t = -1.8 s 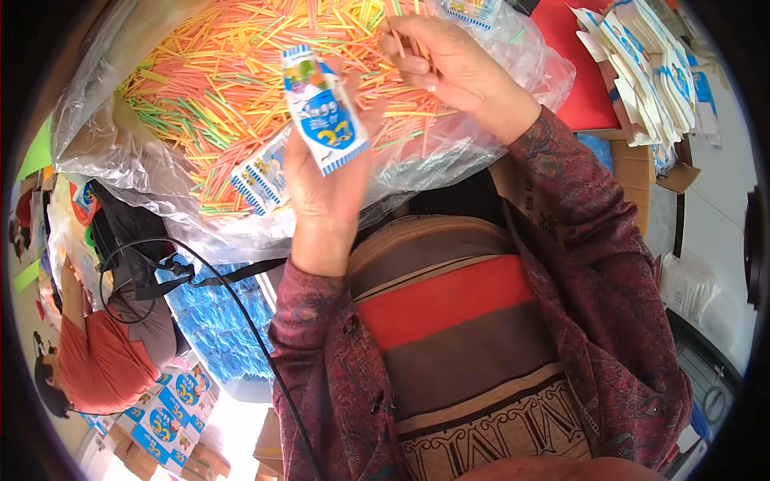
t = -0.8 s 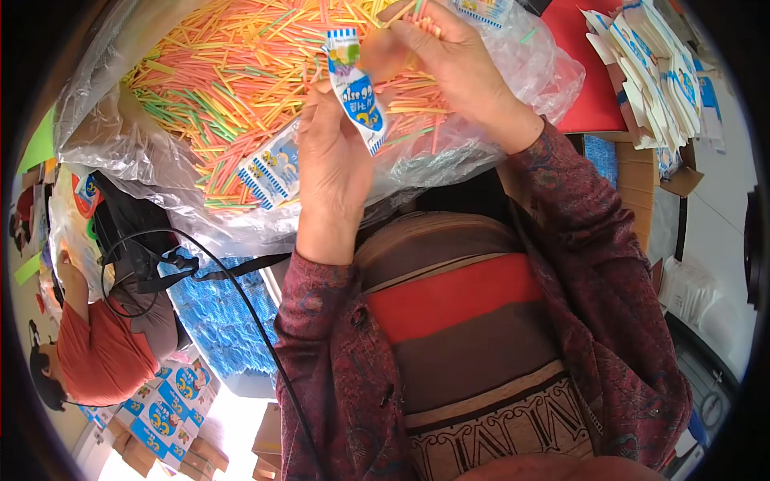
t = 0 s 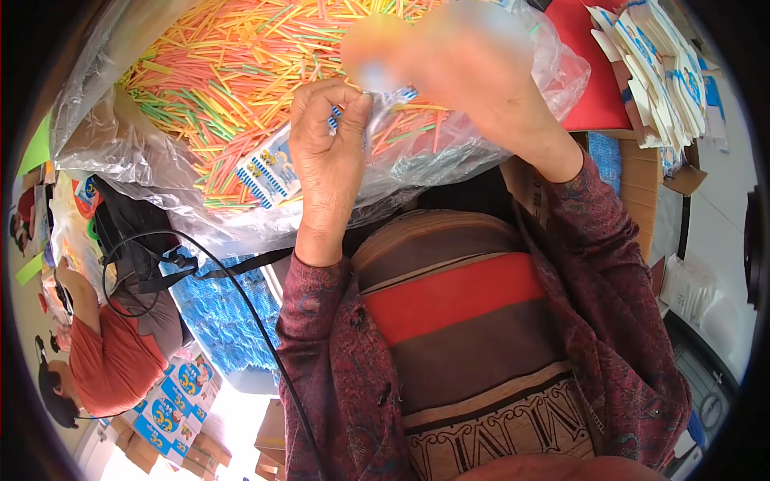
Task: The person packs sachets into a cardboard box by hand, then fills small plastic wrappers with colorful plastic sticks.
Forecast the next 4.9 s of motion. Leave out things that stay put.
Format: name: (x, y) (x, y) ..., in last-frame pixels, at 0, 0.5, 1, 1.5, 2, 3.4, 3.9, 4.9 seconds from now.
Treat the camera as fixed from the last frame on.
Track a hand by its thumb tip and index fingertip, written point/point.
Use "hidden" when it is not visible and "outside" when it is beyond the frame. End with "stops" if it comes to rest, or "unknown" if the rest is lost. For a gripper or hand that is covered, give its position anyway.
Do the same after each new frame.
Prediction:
blue and white plastic wrapper: (379, 106) (387, 106) (398, 114) (387, 101) (395, 110) (376, 81) (394, 91) outside
bunch of colorful plastic sticks: hidden hidden hidden hidden (409, 61) (375, 100) (397, 105) outside
left hand: (366, 99)/(356, 102) (374, 102)/(362, 104) (381, 104)/(369, 106) (376, 101)/(368, 106) (379, 106)/(376, 110) (353, 86)/(349, 86) (385, 93)/(381, 74) (302, 132)/(296, 113)
right hand: (424, 50)/(406, 59) (432, 76)/(419, 65) (417, 92)/(408, 83) outside (466, 1)/(420, 6) (383, 84)/(359, 17) (404, 79)/(377, 11) outside

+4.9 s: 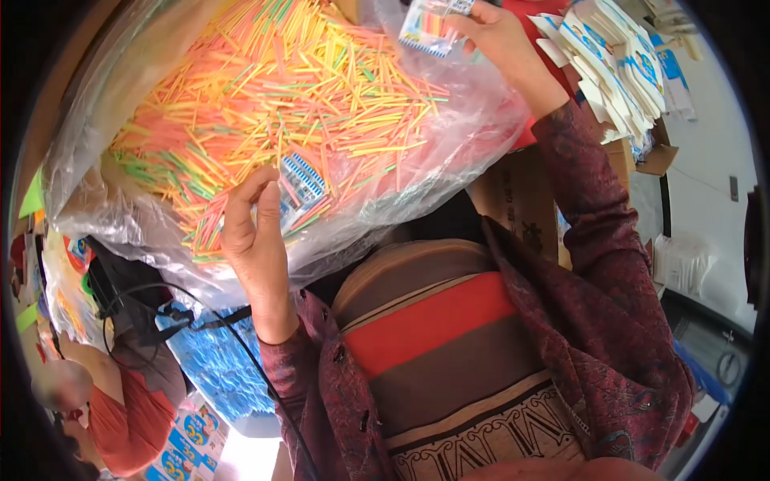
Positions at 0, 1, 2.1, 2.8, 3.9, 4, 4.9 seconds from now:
blue and white plastic wrapper: (433, 22) hidden (412, 67) stops
blue and white plastic wrapper: (292, 190) (279, 210) (301, 166) (329, 173) (302, 177) stops
left hand: (274, 189)/(267, 171) (273, 199)/(267, 190) (295, 178)/(276, 160) (310, 176)/(300, 158) (285, 180)/(285, 179) (286, 180)/(285, 176) (294, 181)/(290, 179)
right hand: (448, 21)/(437, 13) (299, 208)/(281, 197) (314, 151)/(333, 156) (344, 146)/(340, 148) (374, 137)/(379, 122) (374, 129)/(377, 118) (350, 94)/(358, 112)

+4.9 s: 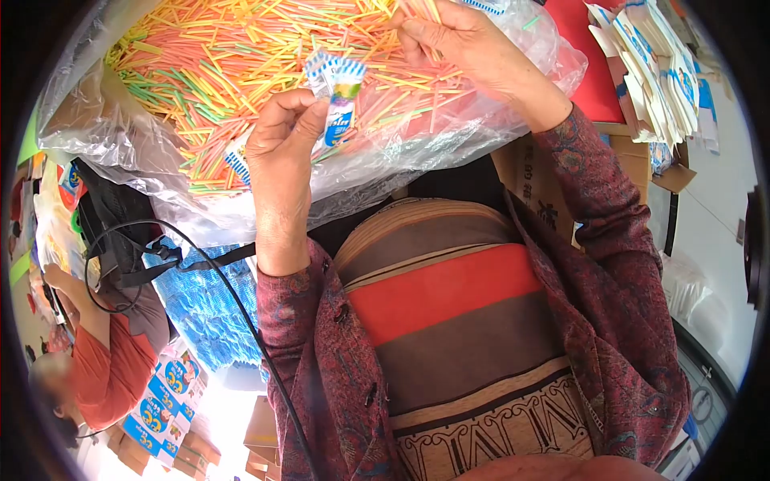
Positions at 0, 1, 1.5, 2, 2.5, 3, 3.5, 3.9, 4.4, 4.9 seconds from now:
blue and white plastic wrapper: (334, 99) (356, 104) (371, 106) (376, 100) (380, 111) (371, 96) (375, 93) (372, 94) (370, 107) (364, 82)
bunch of colorful plastic sticks: (421, 22) (436, 29) (409, 40) (462, 15) (429, 24) (427, 38) (439, 26) (435, 29) (392, 47) (380, 62)
left hand: (322, 103)/(318, 100) (346, 110)/(336, 110) (358, 107)/(349, 105) (358, 103)/(351, 107) (363, 105)/(356, 109) (357, 100)/(354, 103) (354, 98)/(355, 102) (353, 99)/(350, 102) (353, 97)/(349, 102) (348, 83)/(340, 88)
right hand: (403, 20)/(408, 41) (409, 43)/(395, 38) (396, 72)/(387, 70) outside (404, 24)/(373, 21) (412, 36)/(361, 46) (456, 1)/(404, 8) outside/(395, 8) (358, 60)/(336, 47) (366, 35)/outside

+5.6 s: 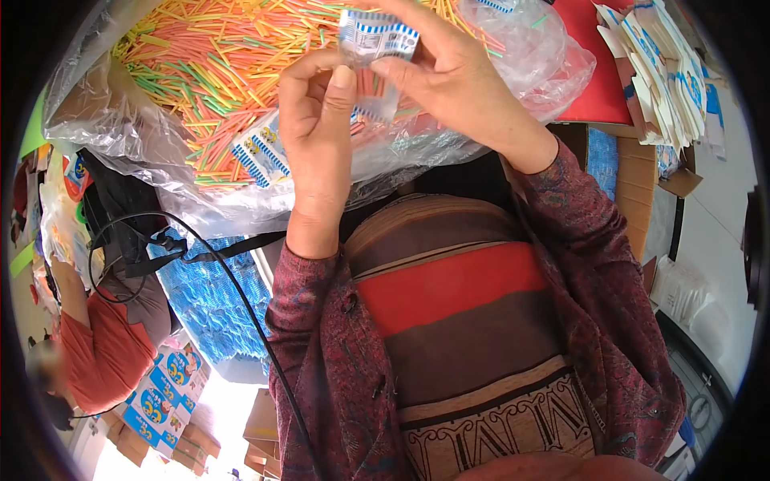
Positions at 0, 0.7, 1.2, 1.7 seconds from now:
blue and white plastic wrapper: (375, 65) (401, 84) outside outside
bunch of colorful plastic sticks: (373, 84) (403, 98) outside hidden
left hand: (350, 72)/(344, 64) (386, 103)/(386, 87) (301, 138)/(298, 126) (316, 112)/(298, 103)
right hand: (377, 69)/outside (409, 71)/(407, 54) outside outside

